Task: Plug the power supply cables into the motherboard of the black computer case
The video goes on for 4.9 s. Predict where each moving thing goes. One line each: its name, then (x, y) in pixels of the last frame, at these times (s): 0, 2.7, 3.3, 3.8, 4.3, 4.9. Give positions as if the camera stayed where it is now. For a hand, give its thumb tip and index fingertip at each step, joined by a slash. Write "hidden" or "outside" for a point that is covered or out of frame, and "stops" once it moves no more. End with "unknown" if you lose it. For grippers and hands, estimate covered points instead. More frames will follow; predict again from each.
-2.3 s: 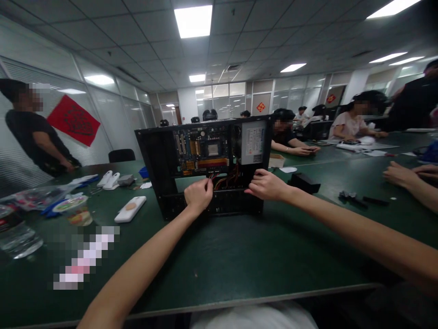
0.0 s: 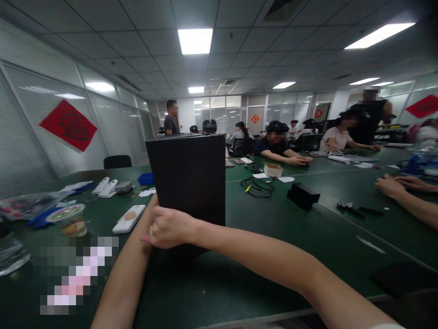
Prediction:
black computer case: (190, 190) (198, 188) (208, 173) (217, 174) (219, 176) (219, 178)
right hand: (143, 242)/(160, 236) (163, 233)/(167, 224) (219, 205)/(218, 190) (236, 200)/(239, 192) (238, 198)/(247, 197) (239, 200)/(248, 199)

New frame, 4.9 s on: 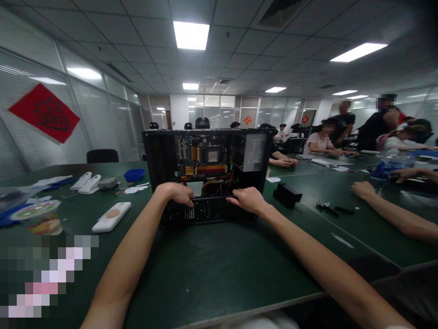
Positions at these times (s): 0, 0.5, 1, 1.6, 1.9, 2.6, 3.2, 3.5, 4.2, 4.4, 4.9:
multicolored power cable bundle with connector: (216, 187) (216, 187) (205, 183) (205, 180) (206, 184) (208, 182) (207, 185) (209, 185) (211, 182) (211, 183) (214, 188)
left hand: (193, 207)/(189, 207) (191, 207)/(188, 208) (186, 194)/(182, 198) (198, 187)/(198, 180) (209, 187)/(210, 185) (207, 180)/(210, 158) (202, 182)/(207, 165) (202, 176)/(202, 167) (204, 171)/(207, 168) (205, 174)/(208, 173) (209, 182)/(207, 181)
right hand: (228, 199)/(236, 199) (219, 199)/(226, 198) (183, 199)/(184, 198) (200, 163)/(203, 172) (207, 159)/(209, 166) (207, 166)/(208, 173) (208, 175)/(199, 173) (208, 173)/(201, 171) (221, 174)/(218, 171) (221, 176)/(217, 174) (220, 183)/(217, 181)

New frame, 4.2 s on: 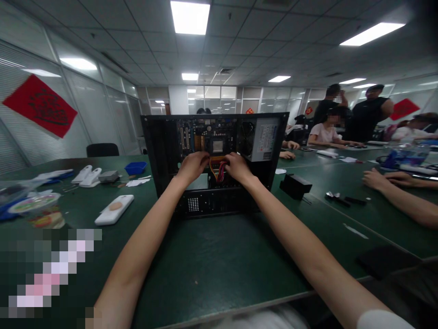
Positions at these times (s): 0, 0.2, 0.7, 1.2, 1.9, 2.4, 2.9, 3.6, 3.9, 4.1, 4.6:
left hand: (209, 160)/(211, 158) (209, 164)/(213, 163) (213, 172)/(211, 172) (212, 172)/(209, 173) (211, 170)/(208, 170) (212, 170)/(209, 170) (212, 174)/(211, 170) stops
right hand: (225, 164)/(222, 161) (225, 167)/(222, 164) (225, 173)/(222, 171) (224, 174)/(221, 172) (224, 173)/(220, 171) (220, 171)/(215, 168) (221, 171)/(216, 169) (219, 170)/(215, 168) (225, 172)/(218, 172) (226, 171)/(222, 172) (227, 171)/(223, 172)

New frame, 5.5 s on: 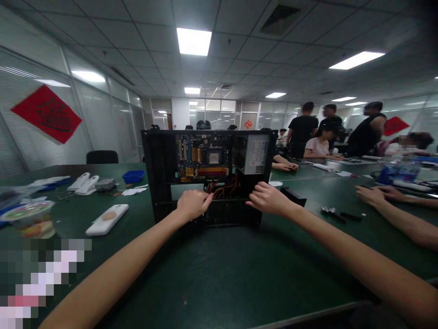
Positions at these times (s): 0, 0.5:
left hand: (213, 195)/(206, 204) (194, 179)/(193, 189)
right hand: (246, 200)/(255, 200) (227, 203)/(238, 205)

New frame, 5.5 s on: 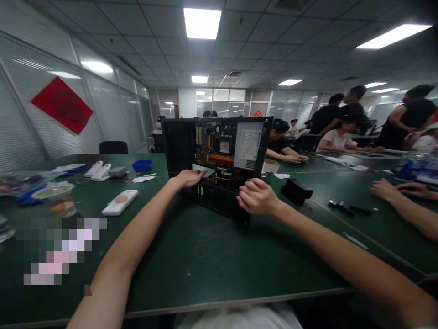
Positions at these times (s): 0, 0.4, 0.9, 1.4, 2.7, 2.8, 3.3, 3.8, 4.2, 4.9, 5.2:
multicolored power cable bundle with connector: (220, 178) (220, 178) (220, 178) (217, 180) (218, 160) (216, 161) (217, 164) (210, 164) (210, 163) (226, 162) (224, 162)
left hand: (207, 172)/(201, 177) (209, 175)/(201, 180) (220, 184)/(207, 179) (208, 181)/(209, 179) (212, 167)/(222, 144) (209, 165)/(220, 144) (211, 167)/(222, 145) (205, 169)/(219, 152) (207, 167)/(221, 150) (220, 163)/(226, 144) (216, 164)/(220, 144)
right hand: (240, 197)/(241, 197) (232, 198)/(228, 190) (240, 185)/(243, 184) (240, 188)/(248, 191) (218, 162)/(223, 168) (215, 163)/(222, 171) (213, 162)/(217, 171) (205, 170)/(207, 172) (209, 169)/(207, 170) (216, 160)/(217, 163) (220, 150)/(216, 158)

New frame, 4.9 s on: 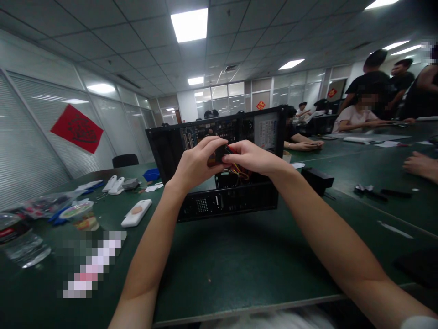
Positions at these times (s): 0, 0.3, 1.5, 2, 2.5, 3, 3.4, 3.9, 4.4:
multicolored power cable bundle with connector: (229, 163) (228, 162) (226, 173) (225, 173) (225, 176) stops
left hand: (224, 164)/(227, 144) (221, 165)/(221, 144) (221, 169)/(224, 166) (222, 170)/(224, 171) (217, 173)/(221, 174) stops
right hand: (219, 162)/(221, 164) (222, 150)/(220, 159) (230, 164)/(229, 163) (233, 167)/(231, 166) (234, 171)/(231, 170) (233, 173)/(230, 172) (228, 172)/(224, 172) stops

